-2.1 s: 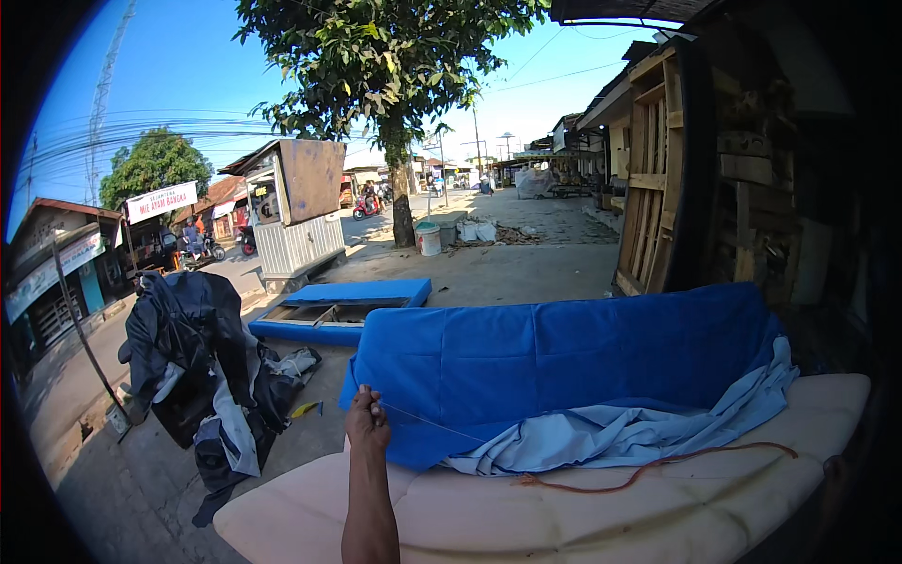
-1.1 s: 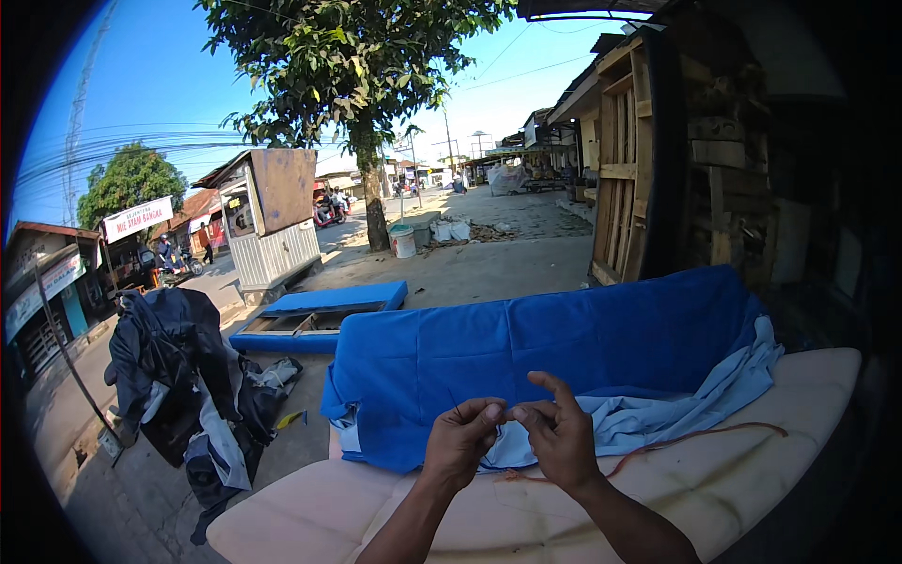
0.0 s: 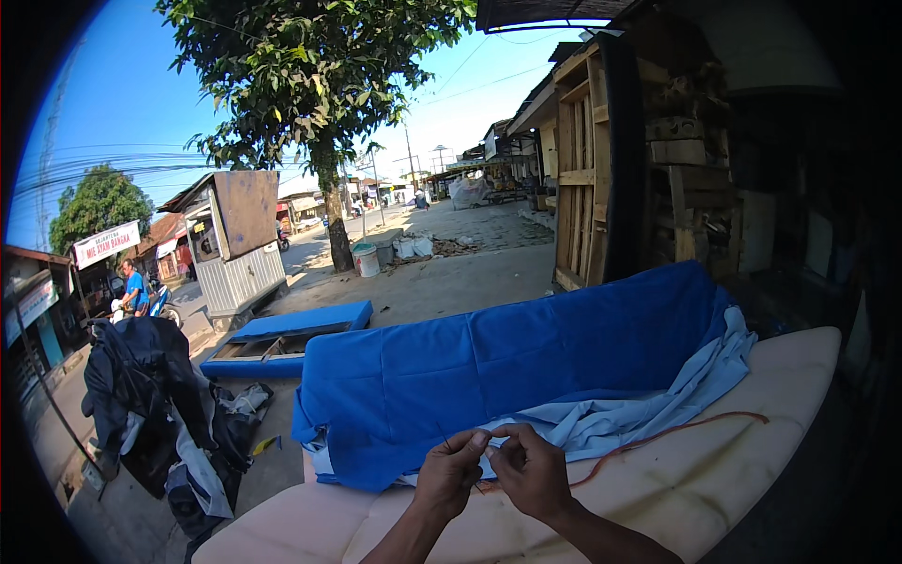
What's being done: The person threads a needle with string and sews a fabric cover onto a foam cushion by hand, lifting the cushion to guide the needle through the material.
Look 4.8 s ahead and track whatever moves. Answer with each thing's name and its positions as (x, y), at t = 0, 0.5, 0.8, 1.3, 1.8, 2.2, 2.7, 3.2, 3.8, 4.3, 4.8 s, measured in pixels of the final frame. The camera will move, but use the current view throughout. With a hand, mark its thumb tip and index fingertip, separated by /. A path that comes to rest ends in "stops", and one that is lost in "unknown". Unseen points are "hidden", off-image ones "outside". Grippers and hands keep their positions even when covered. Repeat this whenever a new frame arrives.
blue fabric cover: (514, 378) (514, 378) (514, 378) (514, 378) (514, 378) (514, 378) (514, 378) (514, 378) (514, 378) (510, 386) (511, 396)
bundle of orange string: (634, 444) (634, 444) (634, 444) (634, 444) (634, 444) (634, 444) (634, 444) (634, 444) (634, 444) (599, 447) (711, 375)
long metal needle: (450, 446) (486, 488) (500, 477) (512, 476) (511, 475) (510, 475) (511, 474) (514, 469) (579, 426) hidden hidden
thin orange thread: (490, 439) (513, 435) (533, 436) (522, 451) (521, 451) (520, 451) (521, 450) (521, 451) hidden hidden hidden
left hand: (478, 437)/(486, 438) (477, 431)/(494, 436) (501, 444)/(516, 446) (518, 457)/(534, 454) (519, 459)/(533, 454) (520, 460)/(533, 454) (520, 460)/(532, 454) (523, 462)/(531, 454) (512, 455)/(514, 437) (470, 484)/(471, 463) (433, 465)/(437, 457)
right hand: (489, 453)/(495, 437) (519, 442)/(521, 433) (541, 440)/(542, 434) (530, 451)/(533, 444) (528, 451)/(532, 446) (529, 451)/(532, 446) (529, 451)/(530, 446) (525, 453)/(527, 445) (581, 410)/(576, 407) (597, 429)/(598, 425) (720, 362)/(722, 362)

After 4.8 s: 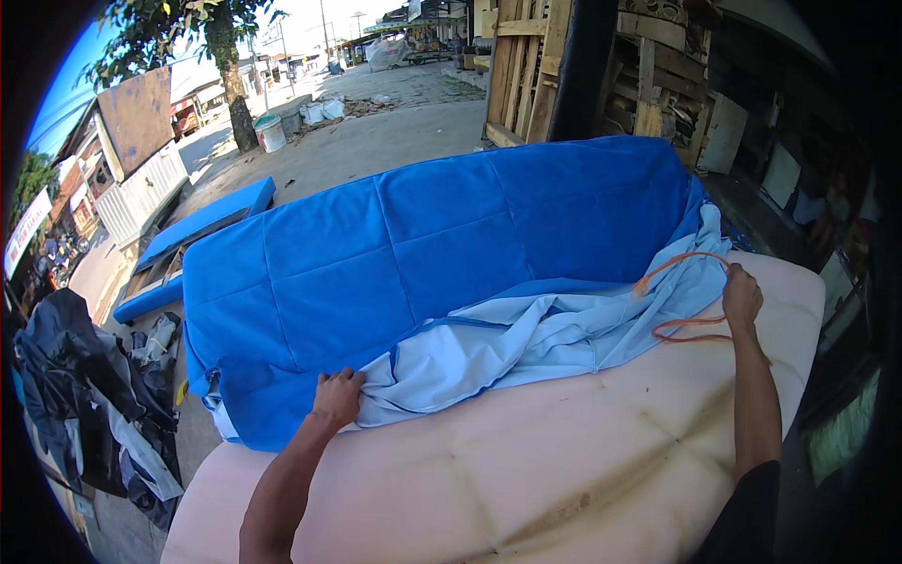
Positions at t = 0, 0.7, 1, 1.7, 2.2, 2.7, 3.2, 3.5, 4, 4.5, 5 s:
blue fabric cover: (444, 289) (444, 295) (448, 294) (443, 302) (423, 306) (422, 308) (421, 308) (423, 308) (429, 304) stops
bundle of orange string: (712, 289) (628, 298) stops
long metal needle: hidden hidden hidden (533, 386) (452, 407) (448, 408) (447, 414) (456, 417) (449, 419) (415, 529) (410, 556)
left hand: (355, 393)/(357, 380) (452, 380)/(452, 370) (458, 373)/(458, 365) (432, 425)/(437, 423) (442, 438)/(441, 433) (441, 434)/(441, 430) (445, 434)/(445, 433) (446, 432)/(447, 432) (446, 429)/(437, 428) (406, 556)/(393, 563) outside
right hand: (723, 276)/(724, 276) (561, 379)/(551, 369) (558, 383)/(549, 376) (543, 388)/(535, 386) (458, 380)/(452, 383) (453, 379)/(448, 381) (442, 385)/(443, 391) (458, 385)/(457, 392) (449, 398)/(449, 406) (455, 424)/(460, 413) (499, 440)/(477, 425)

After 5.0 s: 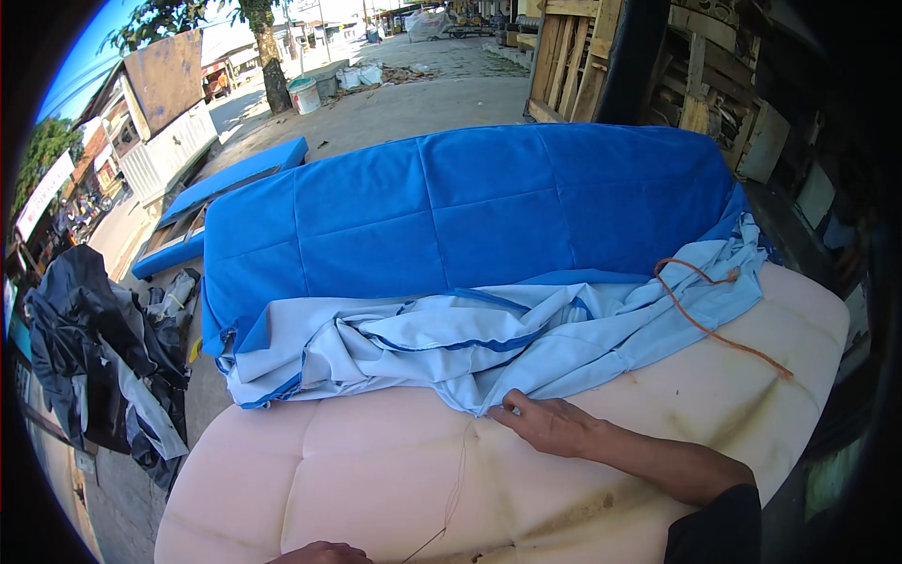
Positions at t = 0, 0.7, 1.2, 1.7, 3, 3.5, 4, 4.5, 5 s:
long metal needle: (423, 546) (455, 471) (535, 290) (483, 421) (479, 423) (481, 422) (480, 421) (476, 433) (478, 433)
thin orange thread: (459, 472) (460, 425) (496, 361) (479, 413) (473, 424) (475, 422) (472, 421) (467, 436) (473, 442)
left hand: outside (433, 506)/(425, 507) (440, 461)/(438, 452) stops
right hand: (526, 427)/(505, 409) (475, 445)/(468, 429) (556, 350)/(540, 309) (497, 402)/(492, 396) (490, 403)/(481, 397) (488, 403)/(481, 397) (489, 402)/(481, 398) (484, 431)/(481, 431) (481, 440)/(489, 434)

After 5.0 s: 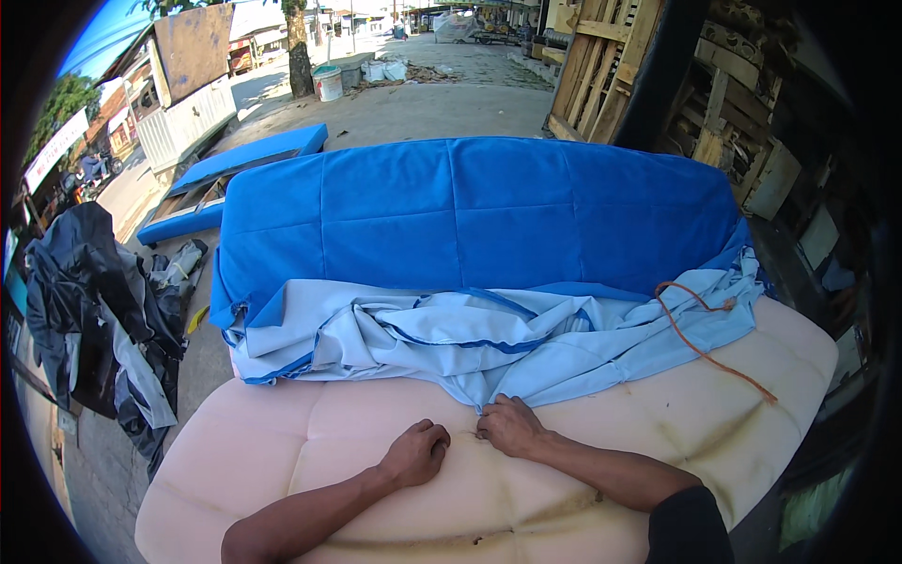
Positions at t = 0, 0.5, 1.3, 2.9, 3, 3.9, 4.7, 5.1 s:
pale pink foam cushion: (493, 479) (515, 489) (529, 352) (510, 352) (510, 347) (507, 476) stops
long metal needle: (479, 427) hidden hidden (692, 480) (693, 472) outside (693, 416) (675, 351)
left hand: (440, 447)/(444, 444) (443, 528)/(448, 508) (458, 438)/(555, 416) (484, 563)/(494, 555) outside/(501, 560) outside (429, 320)/(424, 310) (425, 464)/(423, 446)
right hand: (481, 434)/(489, 429) outside/(664, 540) (466, 411)/(470, 401) (645, 525)/(636, 525) (649, 507)/(637, 507) outside (724, 440)/(721, 437) (687, 359)/(684, 360)

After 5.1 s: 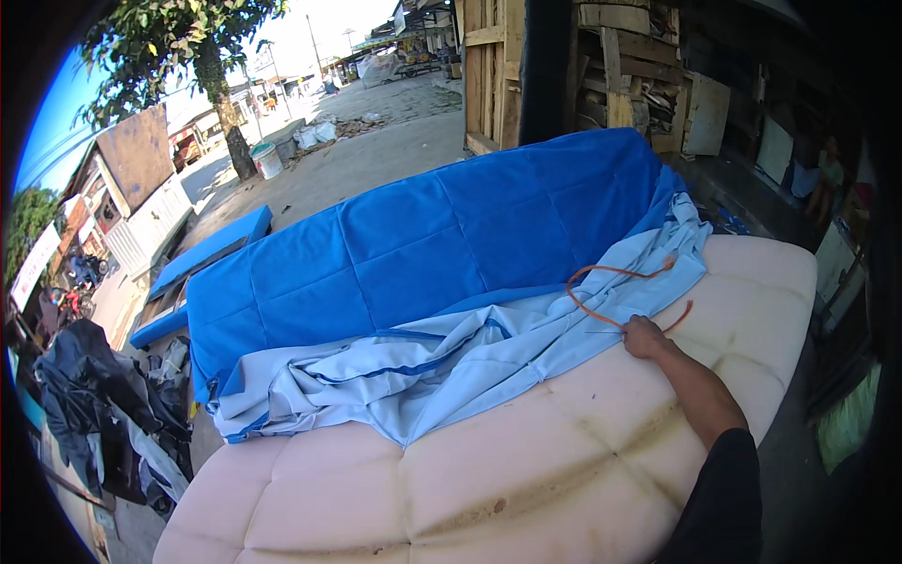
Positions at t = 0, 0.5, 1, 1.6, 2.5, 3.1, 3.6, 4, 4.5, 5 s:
blue fabric cover: (430, 296) (430, 296) (430, 296) (376, 337) (345, 341) (302, 362) (166, 427) stops
bundle of orange string: (592, 310) (400, 492) (297, 526) (284, 493) (383, 421) (291, 450) (245, 524) (232, 506) (242, 510) (629, 402)
long metal needle: (609, 330) (418, 459) (394, 525) (406, 522) (340, 414) (361, 458) (272, 533) (262, 496) (261, 481) (206, 456)
left hand: (359, 482)/(358, 468) outside/(373, 554) (203, 528)/(215, 531) (177, 394)/(177, 393) (283, 431)/(282, 420) (287, 478)/(290, 474) (290, 535)/(299, 525) (261, 493)/(272, 495) (271, 501)/(292, 498) (143, 412)/(149, 415)
right hand: (623, 334)/(623, 335) (457, 466)/(462, 458) (420, 548)/(430, 545) (431, 548)/(434, 546) (348, 417)/(353, 418) (380, 470)/(387, 469) (295, 559)/(299, 550) (425, 537)/(434, 516) (283, 524)/(306, 528) (726, 395)/(719, 398)

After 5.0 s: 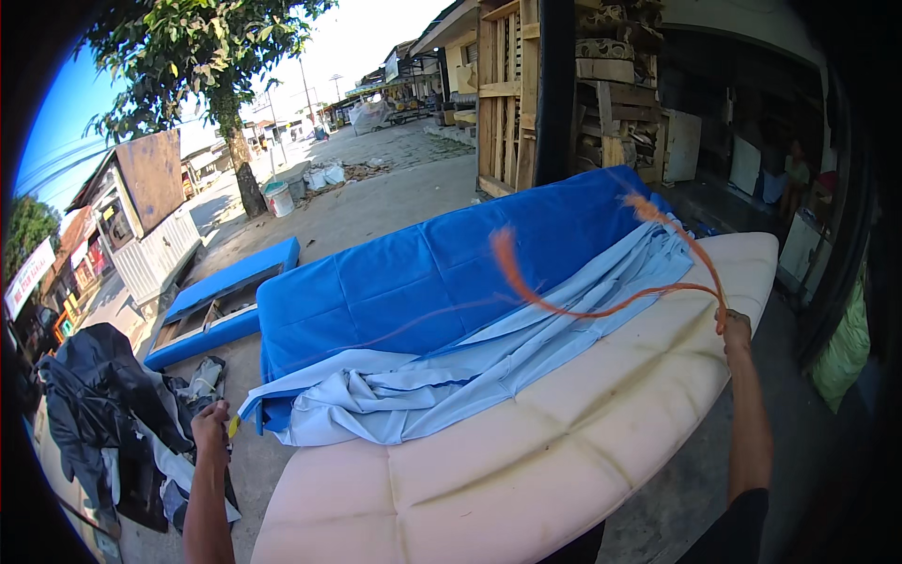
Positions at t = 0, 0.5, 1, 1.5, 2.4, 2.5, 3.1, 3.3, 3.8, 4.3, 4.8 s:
bundle of orange string: (676, 286) (705, 323) stops
long metal needle: (428, 376) (378, 349) (323, 315) (249, 360) (274, 407) (257, 399) (377, 390) (382, 387) (336, 388) (344, 382) (417, 394)
thin orange thread: (423, 317) (412, 323) (395, 331) (369, 368) (312, 446) (323, 441) (407, 407) (406, 394) (407, 386) (395, 403) (419, 406)
left hand: (222, 406)/(229, 410) (232, 451)/(228, 449) (362, 323)/(389, 350) (244, 370)/(267, 398) (273, 399)/(287, 419) (266, 405)/(279, 425) (388, 400)/(397, 421) (397, 394)/(408, 410) (356, 386)/(357, 398) (357, 383)/(372, 386) (426, 411)/(426, 414)
right hand: (723, 310)/(719, 316) (759, 317)/(770, 315) (415, 368)/(417, 328) (495, 329)/(488, 345) (657, 283)/(648, 297) (692, 289)/(683, 303) (412, 391)/(409, 371) (409, 395)/(410, 390) (453, 363)/(458, 368) (416, 414)/(424, 412) (420, 402)/(424, 402)

